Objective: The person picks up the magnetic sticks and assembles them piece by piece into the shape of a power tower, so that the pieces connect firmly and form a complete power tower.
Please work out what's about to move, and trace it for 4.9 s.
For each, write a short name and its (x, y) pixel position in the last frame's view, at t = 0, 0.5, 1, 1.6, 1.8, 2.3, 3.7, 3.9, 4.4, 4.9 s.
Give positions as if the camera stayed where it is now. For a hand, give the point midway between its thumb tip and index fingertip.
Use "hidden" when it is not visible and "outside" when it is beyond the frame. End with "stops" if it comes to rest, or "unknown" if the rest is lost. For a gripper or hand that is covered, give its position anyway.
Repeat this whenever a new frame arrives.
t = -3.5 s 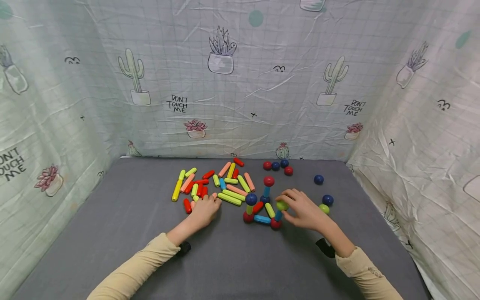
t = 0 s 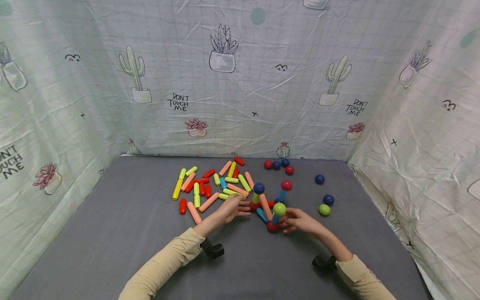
lime green ball: (280, 209) (255, 201) (254, 199) (254, 199) (253, 199) (254, 199) hidden hidden hidden hidden
long pink stick: (265, 207) (262, 194) (262, 194) (262, 193) (262, 193) (262, 193) hidden hidden (264, 192) (264, 192)
long lime green stick: (227, 197) (227, 197) (227, 197) (227, 197) (233, 200) (236, 198) (280, 204) (279, 205) (273, 213) (269, 212)
left hand: (244, 197) (251, 186) (240, 177) (227, 198) (226, 199) (229, 197) (271, 206) (269, 206) (264, 208) (265, 208)
right hand: (280, 218) (258, 220) (269, 214) (283, 198) (281, 201) (279, 205) (280, 207) stops

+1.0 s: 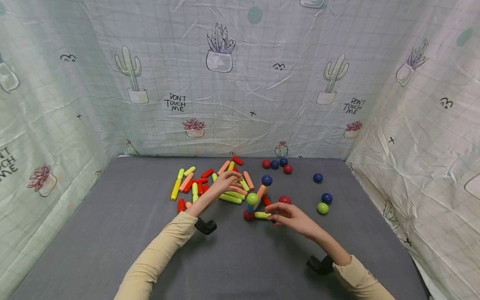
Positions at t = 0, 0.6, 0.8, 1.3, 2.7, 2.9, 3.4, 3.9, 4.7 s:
long lime green stick: (230, 198) (230, 198) (232, 200) (234, 198) (279, 204) (277, 205) (272, 212) (268, 212) (265, 209)
left hand: (238, 177) (226, 198) (225, 199) (227, 197) (270, 206) (267, 206) (263, 208) (263, 208) (239, 203)
right hand: (268, 213) (282, 198) (279, 201) (278, 204) (278, 206) (279, 207) (282, 207) (281, 207) (279, 200)

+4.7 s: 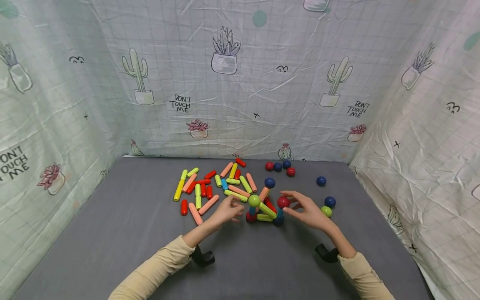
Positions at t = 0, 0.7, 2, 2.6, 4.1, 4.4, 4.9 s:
lime green ball: (254, 201) (257, 194) (262, 184) stops
long pink stick: (263, 195) (271, 197) (270, 201) (270, 201) hidden (272, 201) (272, 200)
long lime green stick: (267, 210) (266, 210) (260, 196) (259, 196) hidden (260, 193) (260, 193)
long lime green stick: (235, 196) (235, 196) (239, 196) (239, 198) (281, 204) (278, 218) (273, 215)
left hand: (242, 204) (246, 206) (233, 195) (234, 197) (273, 207) (269, 216) (269, 213)
right hand: (282, 202) (284, 215) (285, 193) (278, 201) stops

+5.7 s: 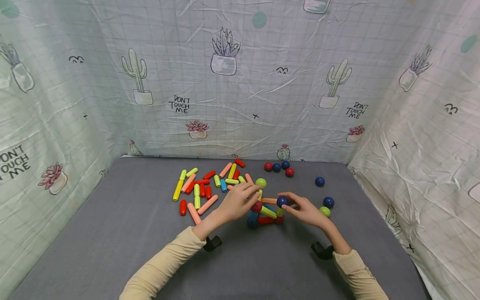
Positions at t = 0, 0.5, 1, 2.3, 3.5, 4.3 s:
short blue stick: (223, 185) (224, 187) (224, 188) (264, 201) (267, 208) (268, 208)
left hand: (260, 193) (225, 186) (222, 188) (264, 205) (265, 207) (239, 216)
right hand: (278, 203) (280, 205) (279, 212) (277, 208) (283, 205) (266, 187)

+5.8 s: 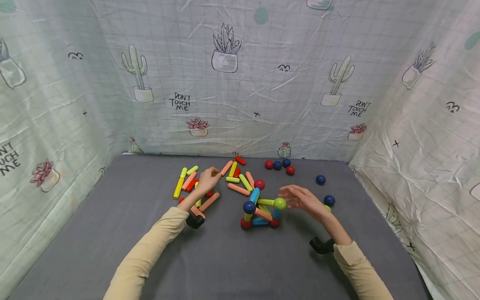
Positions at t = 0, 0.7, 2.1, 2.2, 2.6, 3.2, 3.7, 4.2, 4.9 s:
short lime green stick: hidden hidden (261, 191) (263, 198) (264, 204) stops
left hand: (222, 173) (218, 179) (263, 195) (264, 201) (264, 207) (265, 208) (265, 207) (240, 197) (233, 211)
right hand: (284, 189) (279, 197) (276, 198) (277, 199) (277, 199) (277, 199) (278, 201) (279, 198) (276, 210)

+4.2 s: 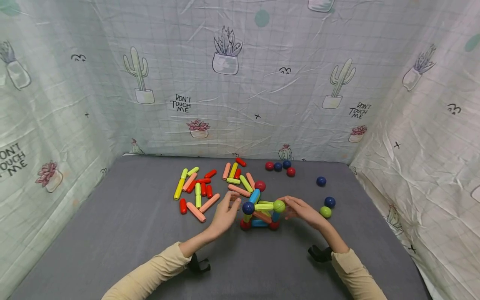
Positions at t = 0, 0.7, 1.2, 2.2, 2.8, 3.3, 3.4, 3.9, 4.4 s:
lime green ball: (279, 206) (278, 210) (259, 216) (247, 210) (247, 210) (247, 209) (247, 209) (247, 210) hidden
long pink stick: (263, 217) (262, 217) (250, 214) hidden hidden hidden hidden hidden hidden
short blue stick: (254, 197) (257, 194) (264, 195) stops
short lime green stick: (264, 207) (263, 206) (254, 203) (251, 199) stops
short lime green stick: (233, 181) (233, 181) (233, 181) (233, 181) (235, 181) (234, 184) (233, 184) (232, 187) (257, 199)
left hand: (240, 199) (234, 213) (234, 198) (228, 174) (234, 184) (234, 189) (232, 191) (233, 188) (259, 201)
right hand: (279, 200) (277, 212) (264, 224) (279, 201) (277, 203) stops

